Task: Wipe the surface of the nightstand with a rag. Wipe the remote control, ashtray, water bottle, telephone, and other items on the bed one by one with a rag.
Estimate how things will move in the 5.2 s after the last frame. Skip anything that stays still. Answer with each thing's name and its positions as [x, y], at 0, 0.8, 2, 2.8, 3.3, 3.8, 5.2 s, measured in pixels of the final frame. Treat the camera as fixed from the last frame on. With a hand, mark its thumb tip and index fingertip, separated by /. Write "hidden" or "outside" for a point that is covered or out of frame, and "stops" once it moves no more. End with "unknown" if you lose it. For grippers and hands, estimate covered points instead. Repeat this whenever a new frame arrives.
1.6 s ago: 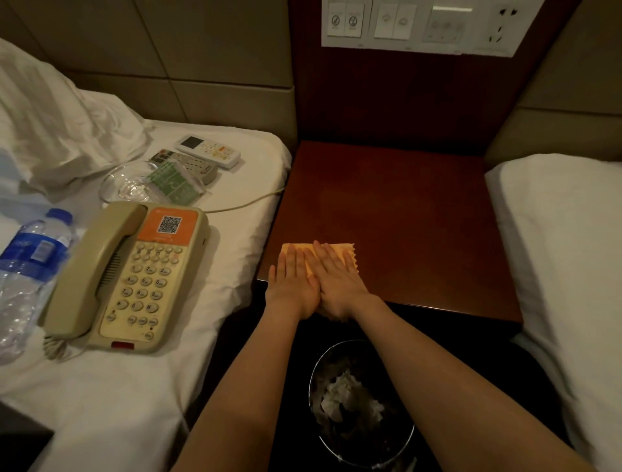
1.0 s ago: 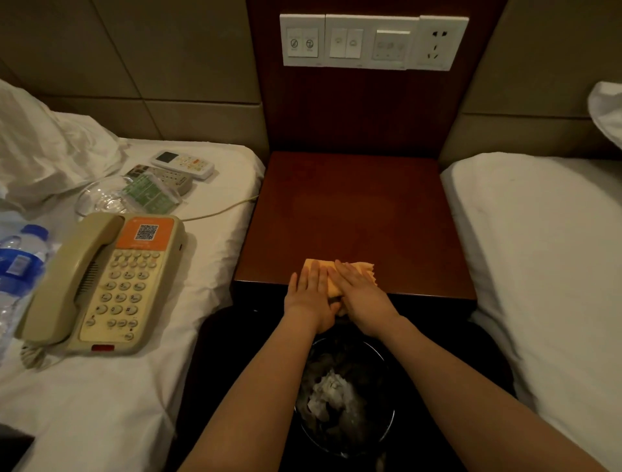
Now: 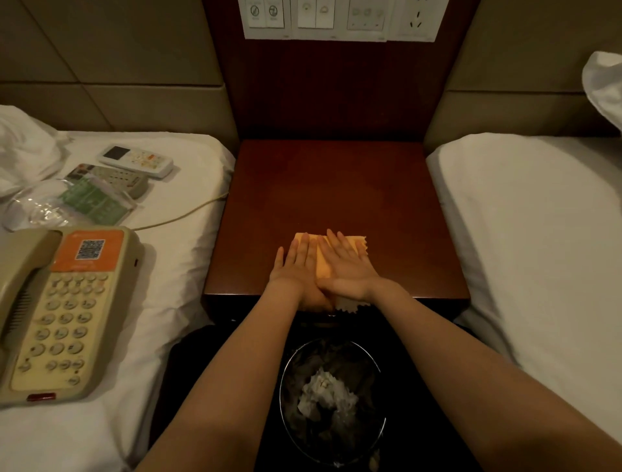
orange rag: [329, 263] [336, 248] [372, 293] [284, 214] [255, 186] [234, 179] [289, 254]
white remote control with display: [135, 160] [135, 160] [135, 160] [135, 160] [135, 160] [136, 155] [271, 246]
left hand: [336, 307]/[314, 236] [332, 298]/[323, 223] [356, 320]/[360, 271] [282, 236]/[282, 238] [178, 166]/[176, 178] [164, 160]/[170, 170] [259, 229]/[292, 233]
right hand: [312, 282]/[319, 233] [318, 254]/[328, 222] [368, 315]/[366, 269] [278, 219]/[286, 227] [248, 177]/[257, 178] [229, 170]/[235, 172] [283, 244]/[287, 233]

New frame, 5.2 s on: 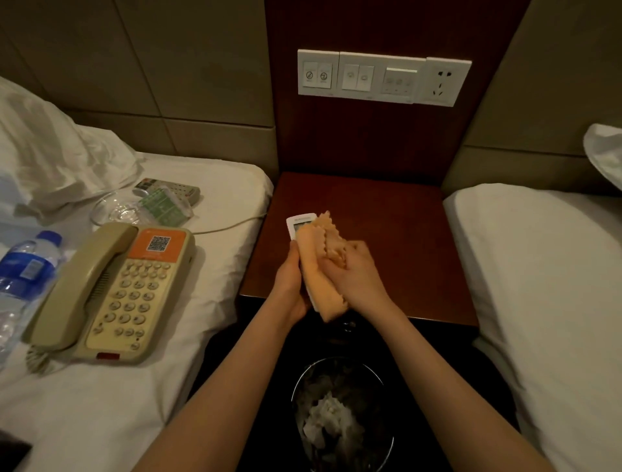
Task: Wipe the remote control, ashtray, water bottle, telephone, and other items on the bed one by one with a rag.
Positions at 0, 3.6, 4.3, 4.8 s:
orange rag: [321, 263] [319, 249] [263, 220] [228, 189]
white remote control with display: [307, 253] [288, 236] [240, 187] [204, 170]
left hand: [298, 239]/[323, 247] [268, 207]/[296, 216] [238, 166]/[230, 191] [176, 164]/[172, 160]
right hand: [318, 253]/[320, 246] [323, 252]/[312, 248] [255, 198]/[264, 197] [217, 168]/[228, 175]

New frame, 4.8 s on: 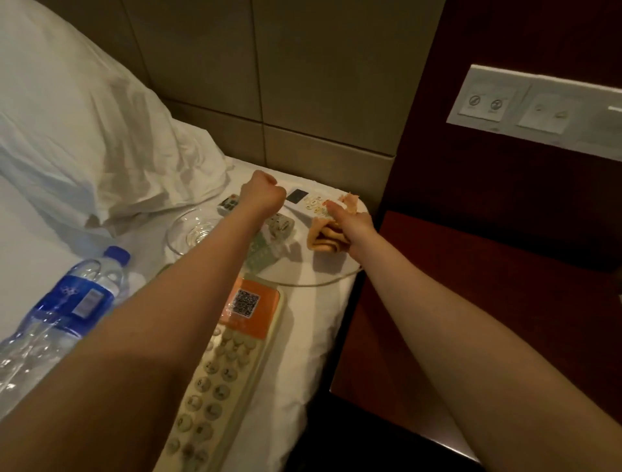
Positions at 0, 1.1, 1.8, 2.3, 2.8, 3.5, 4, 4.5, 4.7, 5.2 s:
orange rag: [330, 230] [354, 209] [473, 335] outside outside outside outside outside outside outside
white remote control with display: [311, 203] [305, 216] stops
gray TV remote control: [257, 216] [298, 183] [455, 346] outside outside outside outside outside outside outside
left hand: [276, 189]/[271, 181] [310, 179]/[276, 170] [455, 331]/[419, 303] outside outside outside outside outside outside outside
right hand: [326, 203]/[332, 210] [354, 204]/[355, 203] [454, 329]/[456, 317] outside outside outside outside outside outside outside

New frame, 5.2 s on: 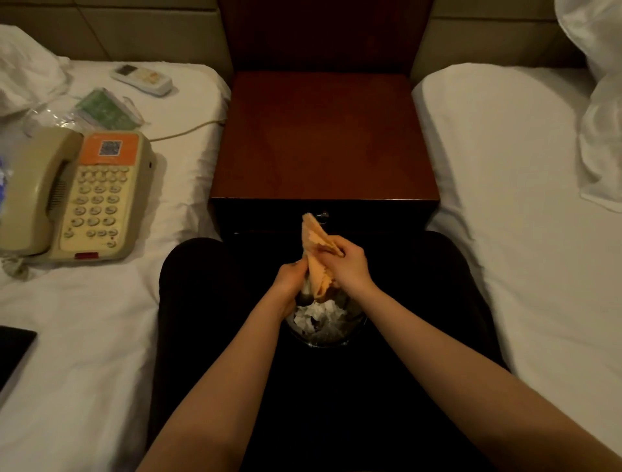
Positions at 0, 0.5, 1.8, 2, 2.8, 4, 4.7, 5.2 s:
orange rag: [318, 253] [351, 248] [320, 279] [318, 269] [320, 279] [241, 147] [173, 113] [182, 100]
gray TV remote control: [305, 272] [316, 281] [300, 271] [291, 261] [294, 260] [191, 112] [134, 93] [134, 93]
left hand: [308, 252]/[318, 263] [335, 281]/[318, 279] [297, 256]/[311, 256] [287, 245]/[280, 237] [280, 252]/[278, 246] [165, 91]/[182, 97] [106, 106]/[74, 94] [115, 118]/[83, 102]
right hand: [318, 248]/[318, 249] [358, 245]/[353, 244] [311, 263]/[315, 275] [317, 252]/[313, 259] [315, 262]/[313, 261] [225, 104]/[216, 120] [156, 97]/[155, 104] [178, 83]/[174, 88]

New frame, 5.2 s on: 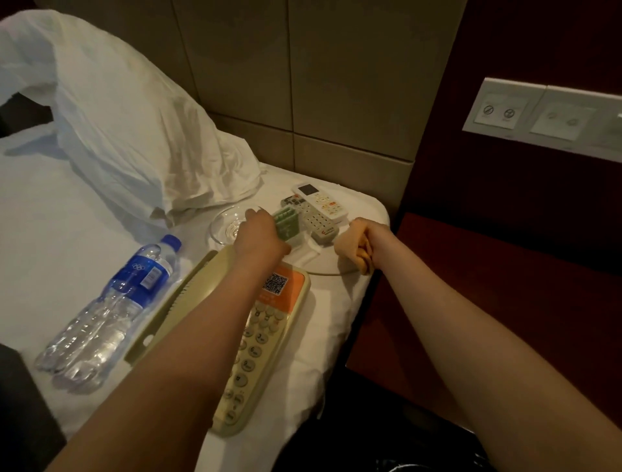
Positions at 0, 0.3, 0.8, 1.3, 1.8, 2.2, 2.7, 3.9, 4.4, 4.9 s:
orange rag: [355, 245] [408, 278] outside outside outside outside outside outside outside outside
clear holder with green cards: [289, 229] [356, 237] [446, 463] outside outside outside outside outside outside outside
left hand: [288, 247]/[267, 224] [372, 255]/[337, 242] outside/[429, 471] outside outside outside outside outside outside outside/[454, 469]
right hand: [357, 227]/[354, 235] [411, 255]/[411, 253] outside/[513, 459] outside outside outside outside outside outside outside

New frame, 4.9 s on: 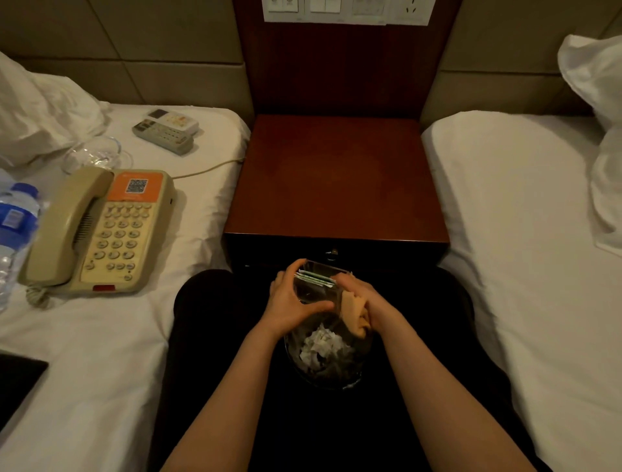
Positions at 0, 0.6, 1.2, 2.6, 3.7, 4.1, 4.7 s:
orange rag: [354, 311] [352, 301] [342, 296] [326, 319] [337, 273] [283, 210] [185, 164]
clear holder with green cards: [319, 282] [316, 285] [315, 284] [325, 273] [280, 226] [228, 184] [150, 128]
left hand: [332, 301]/[306, 259] [325, 299]/[303, 275] [323, 300]/[301, 290] [317, 299]/[314, 275] [256, 246]/[275, 212] [204, 191]/[227, 160] [138, 114]/[146, 119]
right hand: [332, 276]/[329, 285] [331, 268]/[327, 277] [364, 259]/[360, 261] [329, 292]/[319, 296] [307, 219]/[291, 230] [241, 165]/[240, 179] [153, 126]/[165, 136]

